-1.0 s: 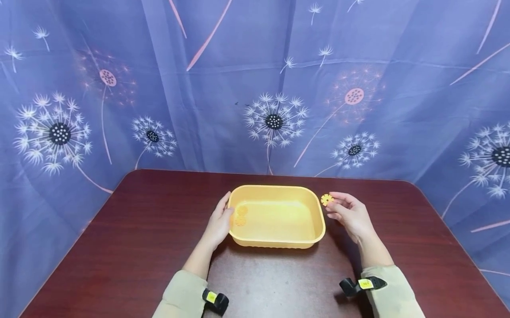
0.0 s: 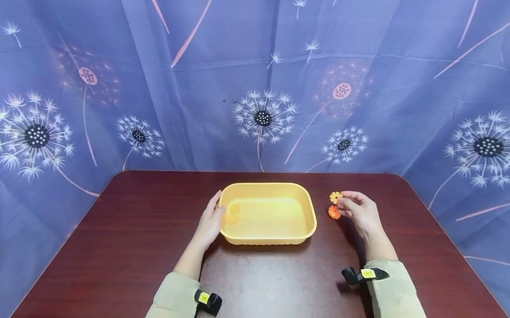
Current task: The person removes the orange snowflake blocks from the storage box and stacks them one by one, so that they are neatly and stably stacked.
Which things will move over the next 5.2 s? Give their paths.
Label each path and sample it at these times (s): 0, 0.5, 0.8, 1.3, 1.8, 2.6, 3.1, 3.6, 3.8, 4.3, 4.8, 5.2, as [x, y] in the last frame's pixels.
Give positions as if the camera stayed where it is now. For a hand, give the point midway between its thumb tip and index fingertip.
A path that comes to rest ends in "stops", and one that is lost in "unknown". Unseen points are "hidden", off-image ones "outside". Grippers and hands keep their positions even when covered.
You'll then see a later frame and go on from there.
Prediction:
orange snowflake block: [335, 198] [336, 204] [335, 207] [335, 210] stops
right hand: [341, 196] [342, 202] [341, 204] [341, 207] [342, 208] [345, 205] [349, 200] [349, 195] [348, 194] [323, 191] [288, 189] [270, 191]

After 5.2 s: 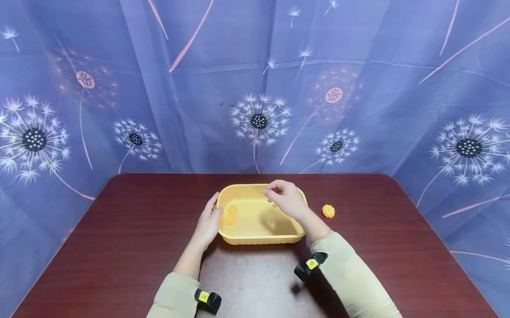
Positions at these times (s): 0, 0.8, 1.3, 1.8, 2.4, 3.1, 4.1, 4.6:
orange snowflake block: [229, 219] [229, 219] [229, 219] [229, 219] [229, 219] [231, 220] [236, 217] [241, 203]
right hand: [266, 192] [239, 201] [238, 205] [236, 211] [233, 221] [233, 223] [237, 218] [242, 206]

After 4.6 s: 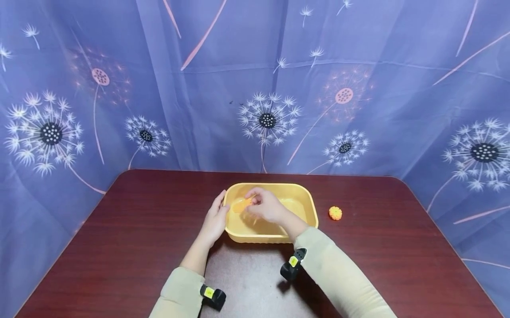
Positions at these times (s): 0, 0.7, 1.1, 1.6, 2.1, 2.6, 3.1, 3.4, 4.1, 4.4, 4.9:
orange snowflake block: [248, 202] [271, 196] [283, 193] [303, 192] [317, 194] [332, 194] [339, 200] [338, 204] [337, 208] stops
right hand: [249, 205] [272, 196] [285, 193] [306, 191] [320, 193] [333, 192] [341, 199] [340, 202] [342, 205] stops

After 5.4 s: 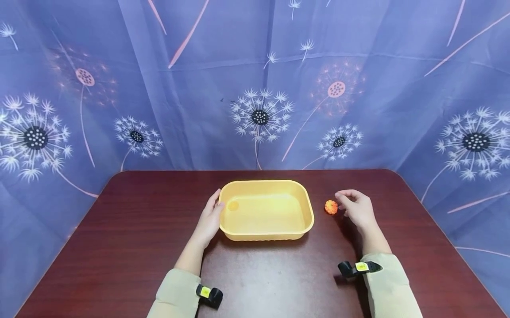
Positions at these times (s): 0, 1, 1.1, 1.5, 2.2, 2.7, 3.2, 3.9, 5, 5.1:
right hand: [339, 194] [305, 186] [301, 185] [281, 186] [249, 192] [235, 198] [232, 198] [234, 205] [235, 210] [236, 209]

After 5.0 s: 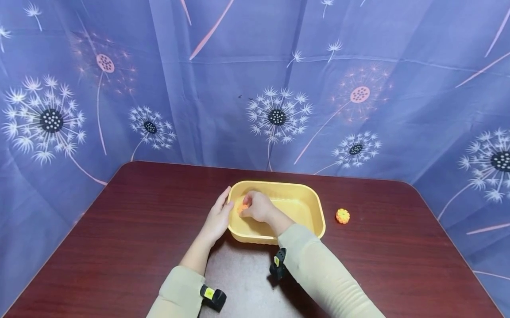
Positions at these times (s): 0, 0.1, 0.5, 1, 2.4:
orange snowflake block: [244, 208] [244, 207] [245, 209] [253, 199] [288, 196]
right hand: [244, 210] [245, 210] [249, 206] [254, 198] [292, 195]

